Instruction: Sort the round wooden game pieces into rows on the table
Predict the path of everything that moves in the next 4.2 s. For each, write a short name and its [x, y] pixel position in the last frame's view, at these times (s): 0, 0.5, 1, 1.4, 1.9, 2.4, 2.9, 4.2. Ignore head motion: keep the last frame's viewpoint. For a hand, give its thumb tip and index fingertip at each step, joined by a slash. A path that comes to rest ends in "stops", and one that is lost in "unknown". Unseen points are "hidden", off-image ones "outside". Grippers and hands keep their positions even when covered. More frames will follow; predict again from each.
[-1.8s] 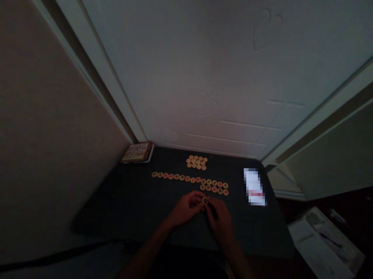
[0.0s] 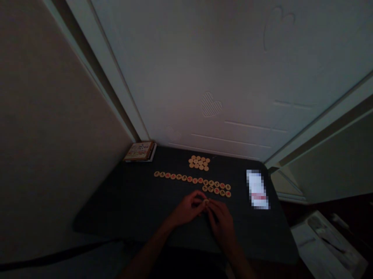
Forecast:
round wooden game piece with dark character: [206, 202] [207, 204] [208, 201] [207, 200] [196, 193] [200, 195] [198, 192] [199, 187]
left hand: [208, 204]/[206, 202] [208, 204]/[206, 204] [208, 204]/[208, 201] [208, 206]/[208, 200] [197, 195]/[197, 192] [198, 198]/[201, 193] [198, 195]/[200, 192] [195, 194]/[200, 188]
right hand: [210, 212]/[206, 204] [208, 212]/[207, 205] [209, 212]/[205, 203] [211, 210]/[206, 202] [211, 211]/[205, 204] [211, 210]/[206, 204] [212, 209]/[207, 204] [202, 210]/[201, 195]

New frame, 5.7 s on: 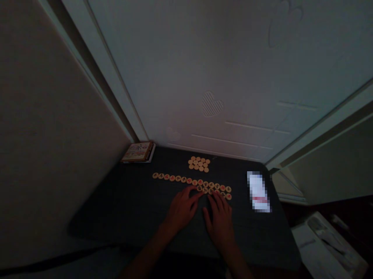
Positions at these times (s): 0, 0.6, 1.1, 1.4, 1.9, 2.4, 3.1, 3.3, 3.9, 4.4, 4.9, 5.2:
round wooden game piece with red character: [208, 161] [208, 161] [208, 161] [208, 161] [208, 160] [213, 167] [198, 198] [192, 204] [190, 203] [187, 204] stops
left hand: [195, 202]/[204, 193] [195, 199]/[201, 191] [196, 199]/[200, 190] [194, 198]/[198, 190] [187, 198]/[191, 196] [183, 201]/[187, 199] [184, 203]/[188, 200] [184, 205]/[188, 202] [189, 206]/[189, 202] [188, 206]/[189, 205] [187, 206]/[190, 202] [186, 205]/[189, 201]
right hand: [207, 210]/[208, 197] [218, 208]/[222, 197] [218, 208]/[222, 196] [219, 205]/[222, 194] [214, 166]/[206, 158] [214, 169]/[212, 168] [200, 199]/[196, 194] [193, 207]/[190, 202] [190, 209]/[185, 202] stops

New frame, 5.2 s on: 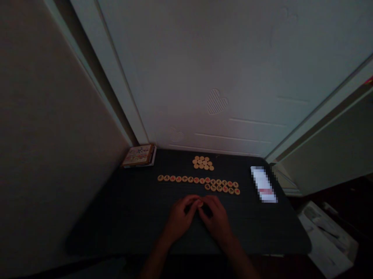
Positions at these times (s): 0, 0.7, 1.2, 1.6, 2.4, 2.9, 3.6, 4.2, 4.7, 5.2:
round wooden game piece with red character: [200, 204] [199, 199] [199, 199] [199, 198] [200, 196] [199, 196] [200, 192] [200, 188] stops
right hand: [201, 208]/[198, 201] [202, 208]/[198, 200] [203, 207]/[199, 201] [203, 207]/[198, 200] [203, 205]/[199, 197] [203, 203]/[198, 198] [206, 202]/[200, 193] [206, 202]/[200, 191] [207, 202]/[201, 191] [208, 201]/[204, 189]

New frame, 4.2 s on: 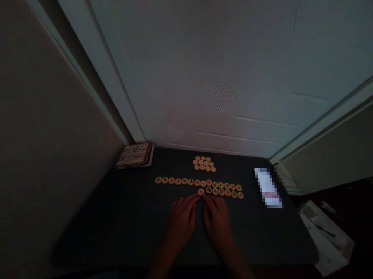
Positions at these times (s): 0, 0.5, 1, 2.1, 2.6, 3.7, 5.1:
round wooden game piece with red character: [213, 169] [213, 169] [213, 169] [213, 169] [213, 170] [219, 153] [209, 146]
left hand: [194, 207]/[201, 198] [193, 209]/[203, 197] [194, 209]/[204, 197] [196, 208]/[203, 197] [196, 208]/[202, 198] [219, 159]/[223, 158] [210, 149]/[210, 149]
right hand: [208, 207]/[202, 195] [209, 207]/[202, 195] [210, 206]/[206, 193] [217, 186]/[213, 179] [214, 171]/[214, 171] [220, 157]/[218, 152] [212, 150]/[210, 147]

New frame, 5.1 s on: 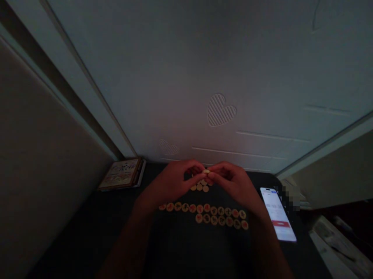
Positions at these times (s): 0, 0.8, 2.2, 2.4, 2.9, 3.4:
round wooden game piece with red character: [206, 171] [204, 174] [199, 186] [200, 201] [189, 225] [189, 221]
left hand: [207, 176]/[207, 174] [206, 169]/[205, 169] [199, 188]/[203, 189] [199, 203]/[203, 202] [191, 224]/[191, 224] [188, 225]/[187, 219]
right hand: [209, 177]/[207, 173] [205, 182]/[204, 171] [209, 188]/[204, 180] [210, 186]/[207, 179] [211, 192]/[207, 185] [220, 249]/[213, 241]

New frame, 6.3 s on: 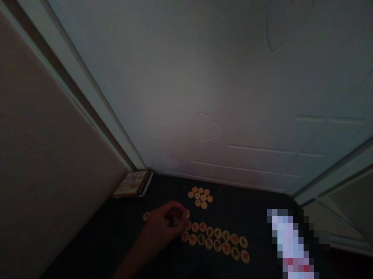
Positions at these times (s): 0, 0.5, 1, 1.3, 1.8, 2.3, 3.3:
round wooden game piece: [186, 215] [171, 245] [167, 242] [173, 242] [176, 236] [177, 239] [174, 236]
left hand: [187, 219]/[185, 214] [165, 249]/[170, 240] [165, 244]/[172, 240] [171, 243]/[173, 244] [174, 241]/[176, 239] [174, 249]/[179, 242] [187, 195]/[190, 192]

